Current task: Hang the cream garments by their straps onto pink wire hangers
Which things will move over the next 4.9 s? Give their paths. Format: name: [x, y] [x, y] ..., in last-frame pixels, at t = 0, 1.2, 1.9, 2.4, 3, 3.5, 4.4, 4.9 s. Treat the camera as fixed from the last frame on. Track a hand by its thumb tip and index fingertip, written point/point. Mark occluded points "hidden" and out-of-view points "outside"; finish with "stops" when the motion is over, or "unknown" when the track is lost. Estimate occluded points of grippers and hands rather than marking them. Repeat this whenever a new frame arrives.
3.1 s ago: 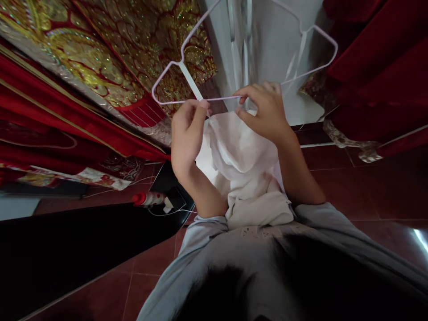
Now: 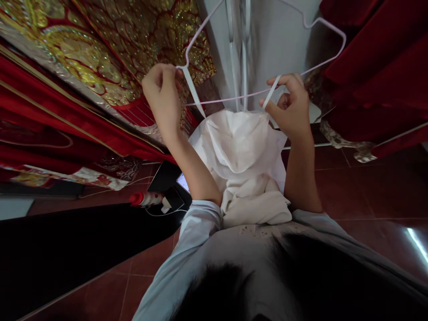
pink wire hanger: [254, 94] [242, 97] [241, 98] [241, 98] [240, 98] [234, 98] [237, 96] [244, 94]
right hand: [256, 99]/[266, 90] [291, 70]/[312, 32] [243, 108]/[241, 102] [239, 110]/[240, 103] [240, 111]/[239, 103] [241, 114]/[235, 102] [287, 64]/[290, 37] [337, 60]/[327, 40]

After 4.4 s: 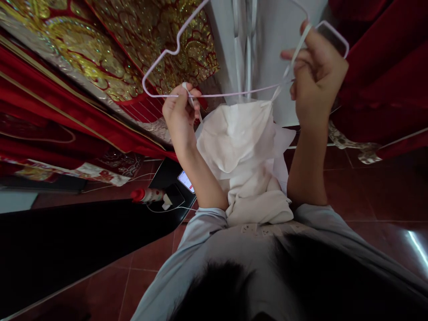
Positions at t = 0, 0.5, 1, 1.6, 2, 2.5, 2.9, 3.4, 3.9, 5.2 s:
pink wire hanger: [242, 93] [249, 91] [247, 91] [244, 91] [245, 91] [253, 92] [252, 91] [246, 93] [245, 94] [249, 92]
cream strappy garment: [242, 157] [252, 156] [254, 157] [242, 160] [239, 159] [244, 158] [243, 159] [244, 158] [251, 154] [246, 158]
left hand: [182, 85]/[190, 89] [181, 85]/[187, 89] [185, 86]/[190, 89] [156, 99]/[159, 86] [152, 93]/[140, 81] [194, 86]/[184, 82] [184, 77]/[167, 61] [170, 82]/[176, 85] [176, 85]/[176, 87] [174, 85]/[177, 90]
right hand: [295, 61]/[299, 31] [348, 56]/[339, 35] unknown

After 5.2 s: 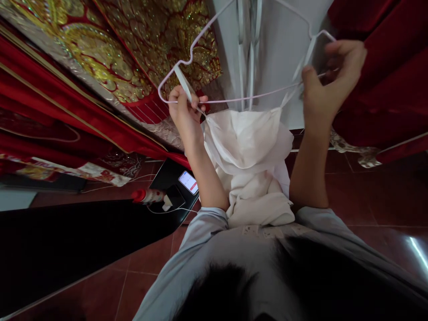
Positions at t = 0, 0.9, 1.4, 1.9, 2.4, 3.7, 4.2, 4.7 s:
pink wire hanger: [250, 97] [242, 98] [237, 97] [242, 97] [246, 98] [243, 96] [247, 97] [243, 96]
left hand: [179, 90]/[182, 94] [149, 92]/[160, 88] [174, 90]/[181, 93] [176, 94]/[184, 99] [175, 94]/[184, 99] [160, 81]/[143, 70] [175, 69]/[170, 59] [158, 82]/[174, 85]
right hand: [299, 75]/[309, 58] [270, 85]/[278, 96] [268, 88]/[272, 97] [301, 73]/[321, 21] [303, 73]/[295, 51] [278, 86]/[286, 82] [278, 86]/[283, 85] unknown

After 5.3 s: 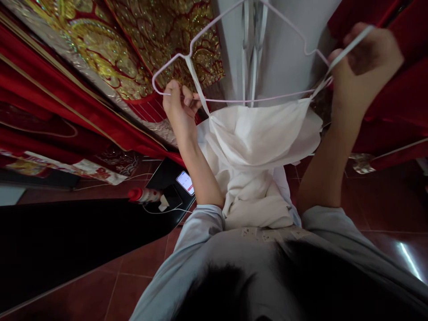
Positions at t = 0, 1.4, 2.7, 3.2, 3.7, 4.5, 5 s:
cream strappy garment: [254, 157] [245, 163] [243, 164] [244, 162] [250, 161] [242, 165] [238, 163]
left hand: [172, 81]/[179, 90] [185, 92]/[186, 91] [193, 95]/[202, 95] [203, 95]/[201, 97] [204, 97]/[202, 98] [180, 109]/[182, 99] [162, 99]/[159, 94]
right hand: [330, 59]/[351, 38] [243, 120]/[241, 107] [247, 111]/[240, 103] [294, 90]/[284, 80] unknown

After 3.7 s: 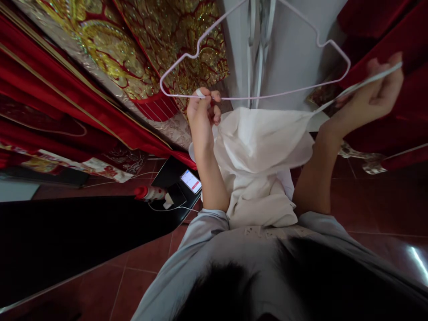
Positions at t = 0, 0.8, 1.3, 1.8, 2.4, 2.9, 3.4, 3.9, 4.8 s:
pink wire hanger: [253, 97] [253, 100] [256, 99] [262, 100] [259, 97] [259, 98] [256, 101] [255, 102] [251, 102]
cream strappy garment: [255, 160] [246, 165] [243, 162] [247, 163] [249, 162] [258, 159] [254, 162] [252, 162] [249, 164]
left hand: [210, 96]/[208, 96] [185, 108]/[187, 98] [168, 98]/[165, 93] unknown

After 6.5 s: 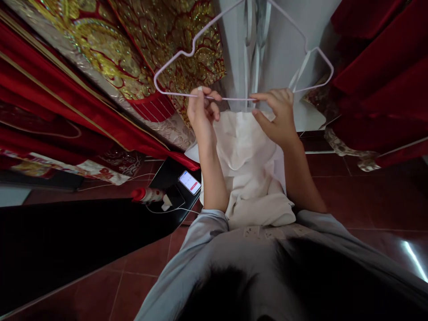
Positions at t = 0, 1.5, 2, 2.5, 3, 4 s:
pink wire hanger: [243, 99] [250, 99] [249, 98] [260, 97] [257, 99] [268, 97]
cream strappy garment: [246, 162] [254, 159] [254, 162] [245, 165] [242, 164] [246, 165]
left hand: [194, 89]/[206, 93] [197, 84]/[204, 99] [199, 79]/[209, 100] [192, 97]/[202, 96] unknown
right hand: [252, 112]/[248, 100] [309, 76]/[322, 42] [342, 75]/[348, 59] [268, 95]/[272, 82] [264, 97]/[273, 80] [273, 92]/[290, 71]

